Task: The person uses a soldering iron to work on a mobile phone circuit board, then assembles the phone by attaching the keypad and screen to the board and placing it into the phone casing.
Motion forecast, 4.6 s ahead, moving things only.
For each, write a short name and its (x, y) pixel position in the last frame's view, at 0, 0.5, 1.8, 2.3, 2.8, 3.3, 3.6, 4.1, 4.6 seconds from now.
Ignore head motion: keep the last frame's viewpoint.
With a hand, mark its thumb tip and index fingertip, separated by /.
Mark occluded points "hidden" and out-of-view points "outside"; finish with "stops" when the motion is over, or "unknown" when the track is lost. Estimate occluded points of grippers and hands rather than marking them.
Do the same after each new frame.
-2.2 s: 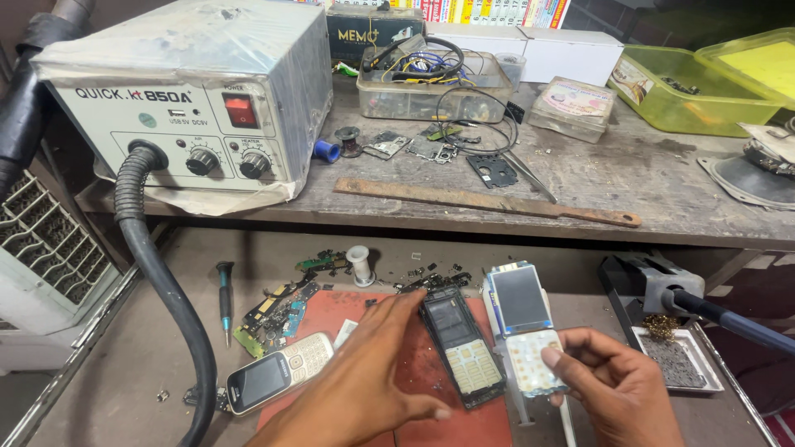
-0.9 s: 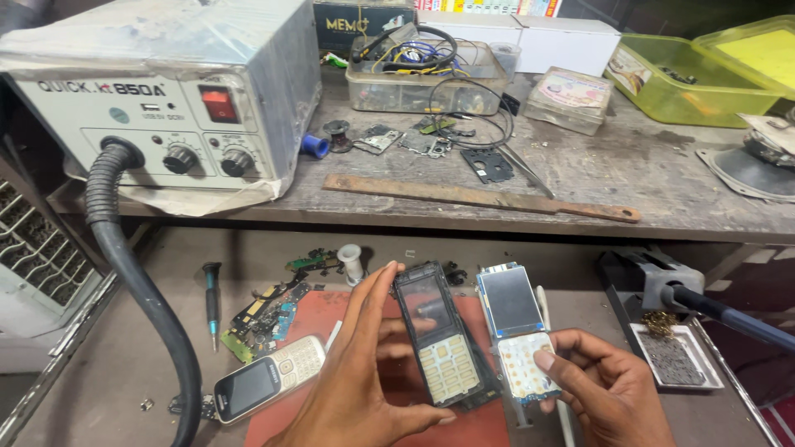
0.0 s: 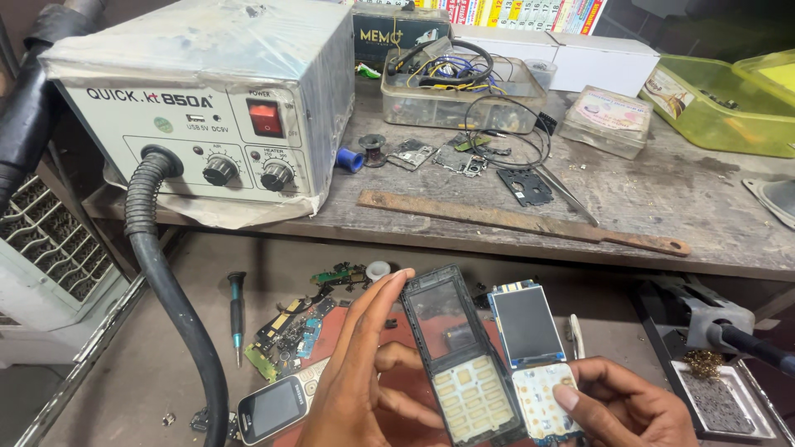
black phone front casing with keypad: (461, 355) (444, 371) (438, 383) (447, 393) (454, 395) (467, 411) (468, 413) (466, 408) (457, 403)
blue phone circuit board with screen: (537, 363) (505, 355) (487, 360) (494, 358) (496, 368) (483, 361) (482, 360) (475, 371) (467, 384)
left hand: (456, 439)/(395, 279) (433, 444)/(392, 292) (399, 359)/(406, 302) (416, 375)/(420, 309) (414, 378)/(424, 323) (423, 381)/(444, 344) (421, 383)/(442, 353) (418, 377)/(438, 365) (420, 376)/(435, 352)
right hand: (570, 395)/(565, 376) (539, 385)/(532, 368) (522, 377)/(503, 369) (530, 378)/(520, 369) (532, 394)/(531, 372) (516, 380)/(518, 357) (515, 376)/(519, 351) (505, 391)/(502, 361) (502, 414)/(501, 397)

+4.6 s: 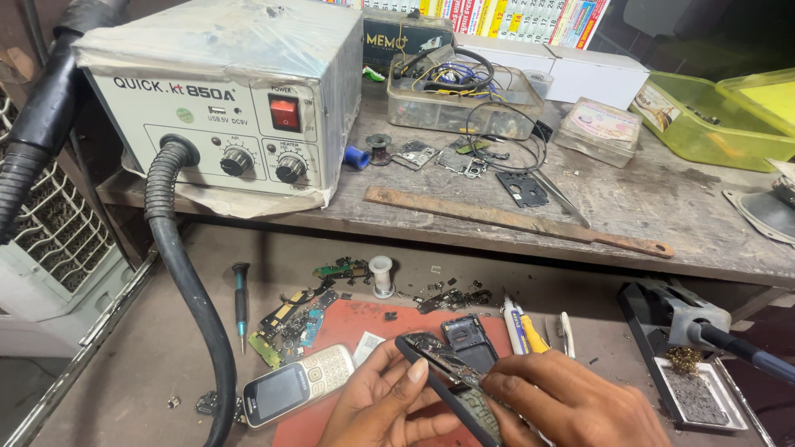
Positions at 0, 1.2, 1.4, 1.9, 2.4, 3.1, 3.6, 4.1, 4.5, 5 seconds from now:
black phone front casing with keypad: (452, 394) (448, 396) (447, 395) (452, 385) (443, 370) (447, 368) (445, 368) (446, 368) (444, 368) (443, 362)
blue phone circuit board with screen: (462, 374) (459, 381) (456, 381) (458, 383) (447, 373) (448, 369) stops
left hand: (418, 366)/(431, 345) (408, 359)/(432, 339) (405, 357)/(429, 336) (404, 347)/(431, 318) (394, 336)/(420, 308) (432, 401)/(401, 298) (445, 425)/(416, 307) (438, 422)/(420, 318) (444, 426)/(418, 314) (447, 428)/(415, 302)
right hand: (495, 403)/(495, 387) (492, 438)/(490, 402) (487, 440)/(488, 403) (509, 442)/(483, 399) (524, 395)/(493, 364) (501, 394)/(486, 357) (501, 390)/(485, 354) (497, 392)/(482, 357) (499, 395)/(481, 365) (503, 395)/(485, 362)

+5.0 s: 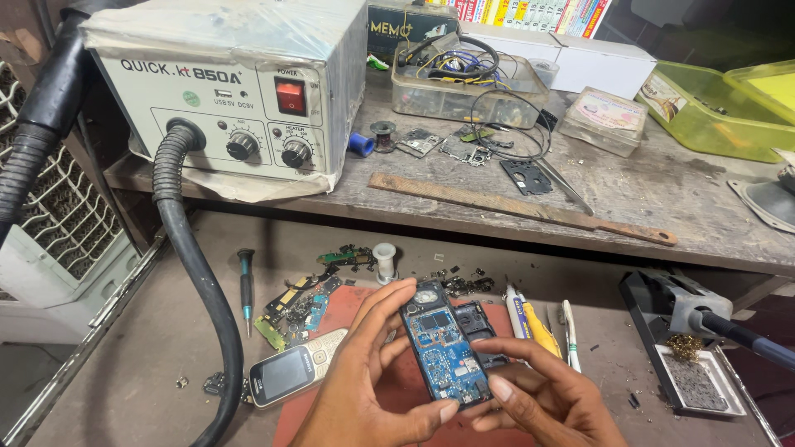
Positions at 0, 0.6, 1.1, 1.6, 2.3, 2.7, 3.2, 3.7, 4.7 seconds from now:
blue phone circuit board with screen: (446, 350) (442, 345) (446, 347) (451, 350) (459, 360) (456, 360) (447, 364) stops
left hand: (448, 409)/(418, 288) (441, 410)/(410, 284) (450, 416)/(401, 278) (458, 417)/(406, 282) (442, 401)/(406, 285) (462, 424)/(410, 284) (461, 435)/(422, 299) (454, 439)/(414, 304) (458, 442)/(415, 304)
right hand: (503, 380)/(486, 349) (498, 399)/(496, 357) (506, 409)/(501, 367) (509, 407)/(513, 377) (529, 425)/(521, 400) (525, 422)/(518, 391) (516, 423)/(514, 392) (541, 421)/(521, 394) outside/(523, 417)

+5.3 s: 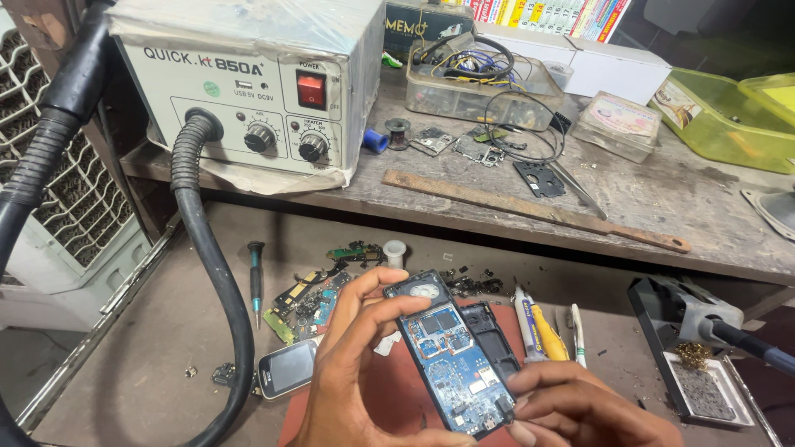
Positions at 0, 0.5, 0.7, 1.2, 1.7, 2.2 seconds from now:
black phone front casing with keypad: (450, 359) (452, 359) (454, 360) (455, 359) (466, 364) (469, 365)
left hand: (469, 443)/(424, 300) (470, 425)/(427, 307) (462, 425)/(428, 301) (472, 427)/(433, 299) (457, 408)/(438, 308) (461, 409)/(440, 308)
right hand: (527, 421)/(528, 409) (529, 410)/(527, 382) (530, 415)/(531, 388) (529, 413)/(528, 386) (541, 398)/(527, 381) (539, 406)/(530, 386)

